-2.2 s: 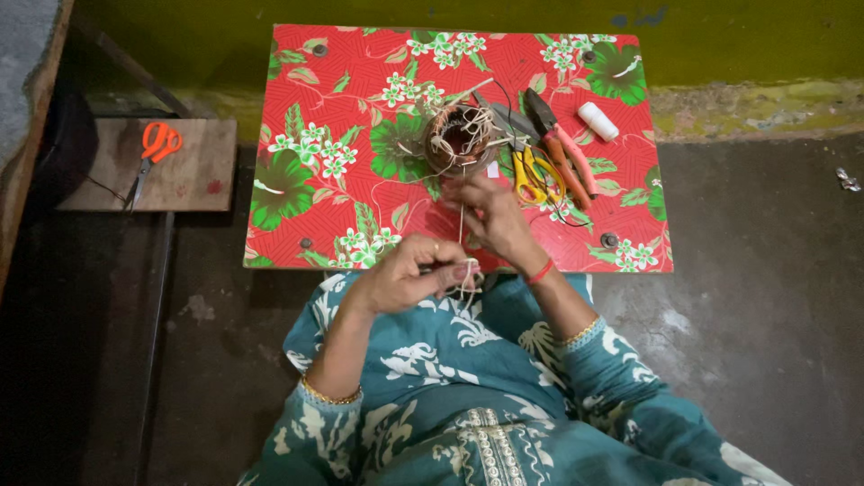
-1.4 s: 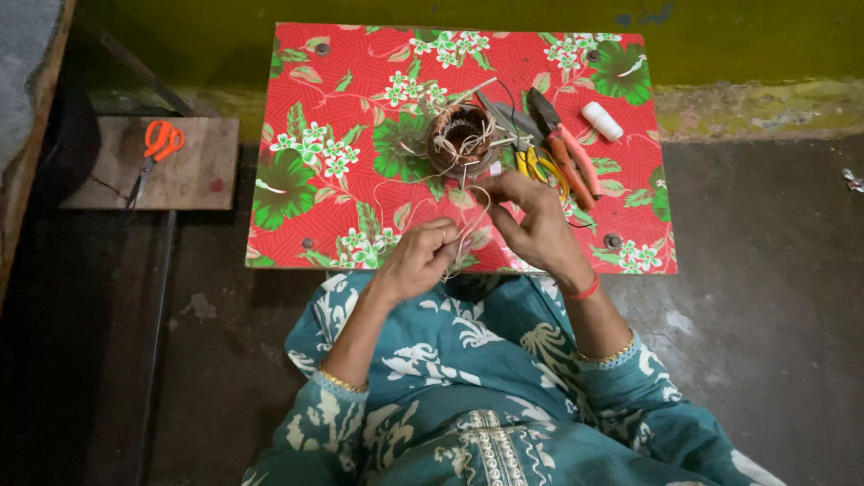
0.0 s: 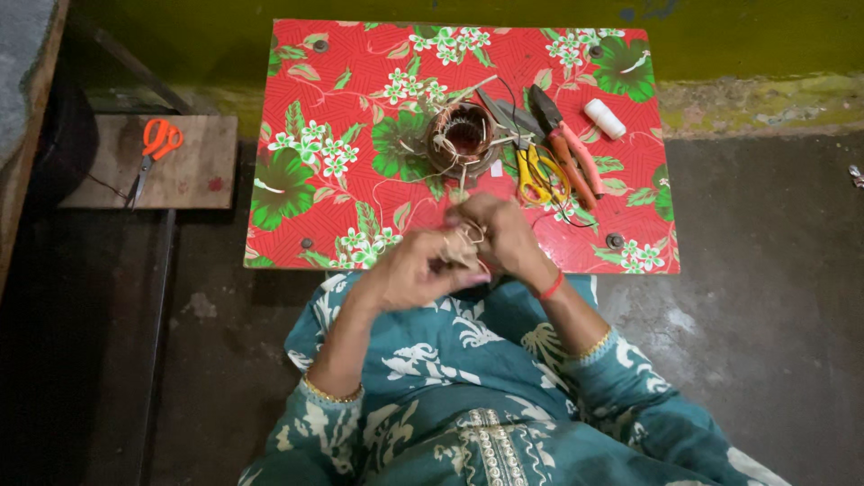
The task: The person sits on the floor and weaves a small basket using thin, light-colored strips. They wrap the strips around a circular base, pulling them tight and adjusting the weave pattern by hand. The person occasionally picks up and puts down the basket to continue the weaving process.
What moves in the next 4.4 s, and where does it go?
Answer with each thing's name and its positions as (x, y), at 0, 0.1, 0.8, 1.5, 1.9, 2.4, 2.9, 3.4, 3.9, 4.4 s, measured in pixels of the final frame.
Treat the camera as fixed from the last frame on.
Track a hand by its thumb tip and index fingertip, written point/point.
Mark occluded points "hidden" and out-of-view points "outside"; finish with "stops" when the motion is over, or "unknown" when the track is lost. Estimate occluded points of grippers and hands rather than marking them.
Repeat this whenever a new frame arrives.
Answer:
thin beige string: (462, 246) (434, 227) (403, 211) (431, 184) (436, 205) (436, 205) (436, 205) (436, 205) (436, 205) (447, 191)
left hand: (476, 282)/(474, 269) (451, 257)/(450, 224) (364, 203)/(356, 178) (411, 160)/(425, 162) (410, 173)/(410, 192) (462, 167)/(458, 133) (448, 166)/(450, 148) (450, 166)/(445, 152) (453, 166)/(450, 152) (455, 155)/(440, 154)
right hand: (456, 242)/(454, 218) (465, 264)/(461, 255) (485, 211)/(490, 189) (492, 181)/(492, 172) (490, 180)/(494, 170) stops

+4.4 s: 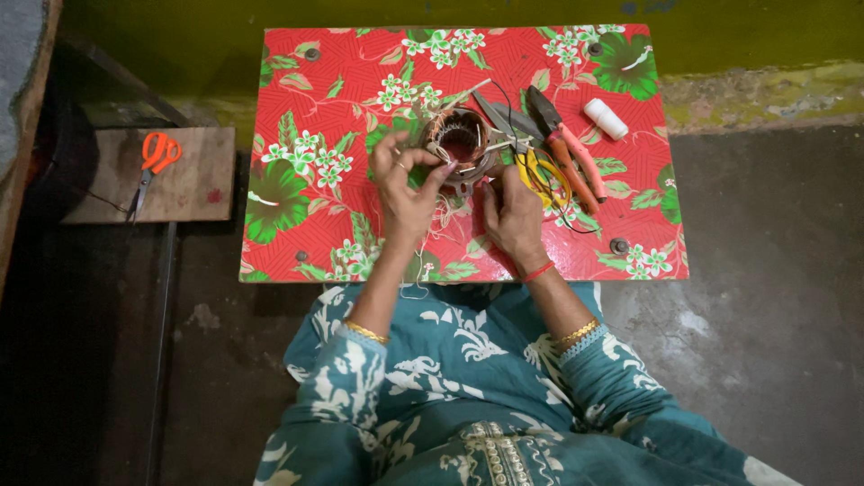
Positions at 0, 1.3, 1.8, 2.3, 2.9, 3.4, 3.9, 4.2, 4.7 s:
thin beige string: (440, 203) (442, 200) (451, 193) (441, 200) (438, 207) (421, 217) (416, 219) stops
left hand: (449, 164)/(434, 163) (439, 163)/(426, 177) (448, 164)/(437, 173) (426, 161)/(423, 160) (423, 158)/(423, 161) (410, 154)/(421, 163) (360, 130)/(381, 128) (356, 123)/(383, 122) (359, 121)/(387, 119)
right hand: (484, 184)/(492, 173) (490, 183)/(495, 173) (489, 184)/(495, 177) (447, 174)/(451, 160) (450, 178)/(457, 165) (453, 177)/(466, 161) (456, 166)/(464, 158) (457, 153)/(463, 145) (459, 171)/(469, 152)

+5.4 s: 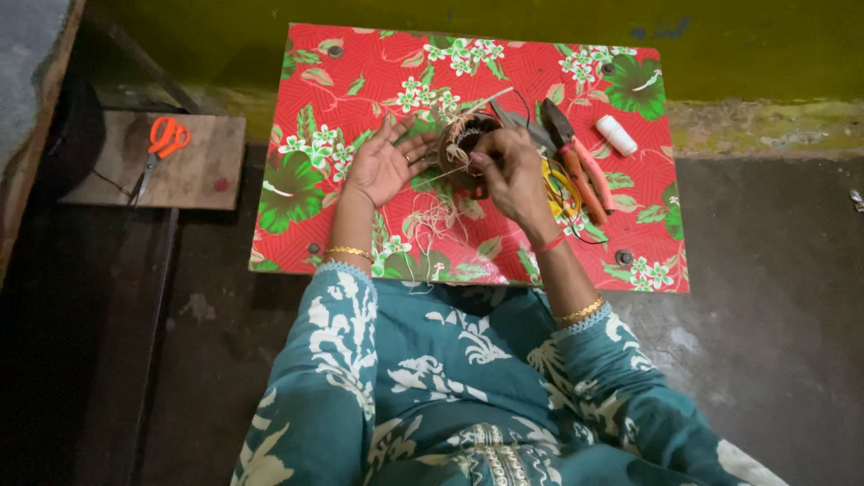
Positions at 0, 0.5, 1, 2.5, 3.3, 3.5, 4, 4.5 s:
thin beige string: (432, 216) (436, 215) (479, 161) (492, 146) (614, 109) (744, 76) (536, 104) (609, 118)
left hand: (385, 118)/(414, 120) (407, 121)/(422, 125) (482, 156)/(491, 141) (472, 130)/(483, 123) (488, 162)/(493, 158) (470, 147)/(471, 146) (500, 128)/(484, 71) (474, 145)/(481, 139)
right hand: (474, 156)/(482, 155) (479, 156)/(488, 149) (509, 143)/(504, 134) (534, 132)/(538, 106) (663, 97)/(639, 115) (717, 83)/(709, 91) (534, 117)/(516, 123) (618, 85)/(598, 105)

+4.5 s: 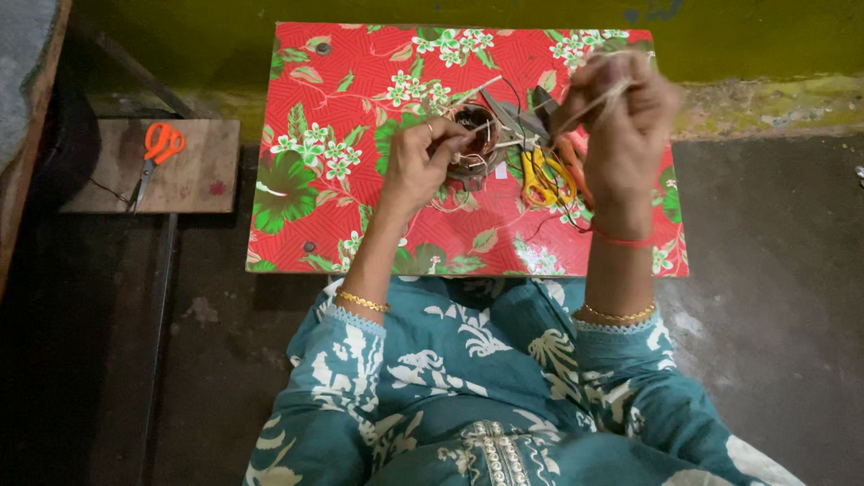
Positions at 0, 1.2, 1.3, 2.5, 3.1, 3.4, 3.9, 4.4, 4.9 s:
thin beige string: (594, 101) (496, 138) (495, 138) (610, 108) (525, 114) (526, 119) (509, 131) (540, 119) (672, 90)
left hand: (462, 136)/(468, 130) (388, 169)/(391, 177) (376, 178)/(379, 185) (441, 143)/(445, 140) (451, 152)/(443, 147) (461, 175)/(452, 177) (416, 199)/(413, 207) (372, 208)/(370, 220) (381, 173)/(373, 171)
right hand: (599, 66)/(580, 88) (509, 115)/(498, 122) (506, 116)/(496, 124) (584, 117)/(605, 70) (532, 104)/(519, 112) (532, 107)/(520, 118) (520, 114)/(507, 126) (567, 83)/(555, 99) (703, 64)/(680, 83)

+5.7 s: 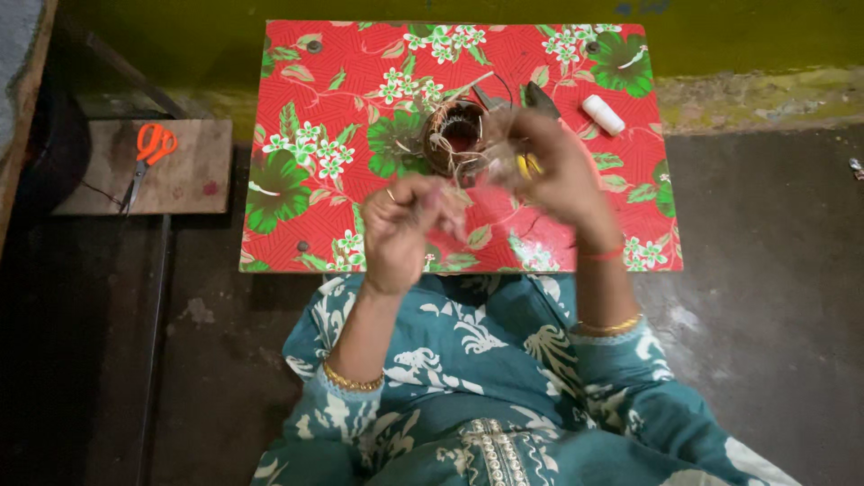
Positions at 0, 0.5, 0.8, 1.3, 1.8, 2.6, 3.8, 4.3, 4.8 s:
thin beige string: (493, 155) (559, 172) (574, 182) (467, 198) (516, 141) (511, 132) (518, 156) stops
left hand: (431, 199)/(443, 203) (474, 222)/(459, 170) (525, 224)/(524, 208) (509, 240)/(508, 233) (453, 186)/(443, 174) (445, 156)/(437, 161) (455, 167)/(452, 168) (439, 172)/(442, 176) (428, 172)/(426, 177)
right hand: (499, 179)/(495, 133) (568, 167)/(551, 172) (582, 171)/(563, 152) (486, 187)/(469, 186) (523, 141)/(516, 129) (522, 134)/(524, 116) (528, 180)/(545, 141) (450, 180)/(452, 164) (444, 172)/(452, 167)

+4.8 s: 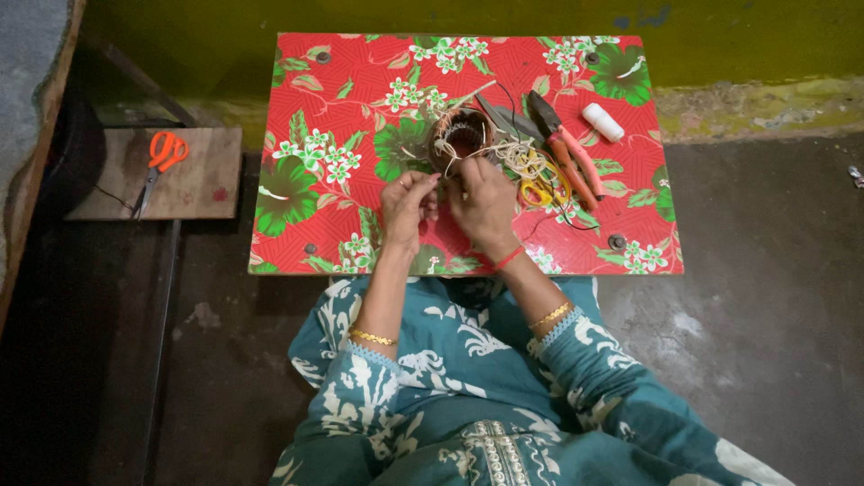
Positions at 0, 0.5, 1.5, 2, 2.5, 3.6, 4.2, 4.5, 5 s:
thin beige string: (516, 162) (498, 162) (451, 198) (441, 205) (441, 218) (470, 219) (456, 227) (457, 206) (449, 208)
left hand: (434, 178)/(432, 183) (439, 202)/(450, 183) (413, 191)/(441, 185) (417, 212)/(423, 241) (362, 206)/(388, 213) (482, 271)/(477, 276) (422, 196)/(417, 195) (455, 174)/(447, 174) (445, 180)/(444, 181)
right hand: (449, 178)/(457, 173) (438, 190)/(442, 196) (445, 224)/(443, 218) (466, 200)/(469, 173) (446, 246)/(441, 238) (458, 186)/(459, 175) (452, 186)/(460, 187) (456, 191)/(461, 184) (495, 174)/(501, 153)

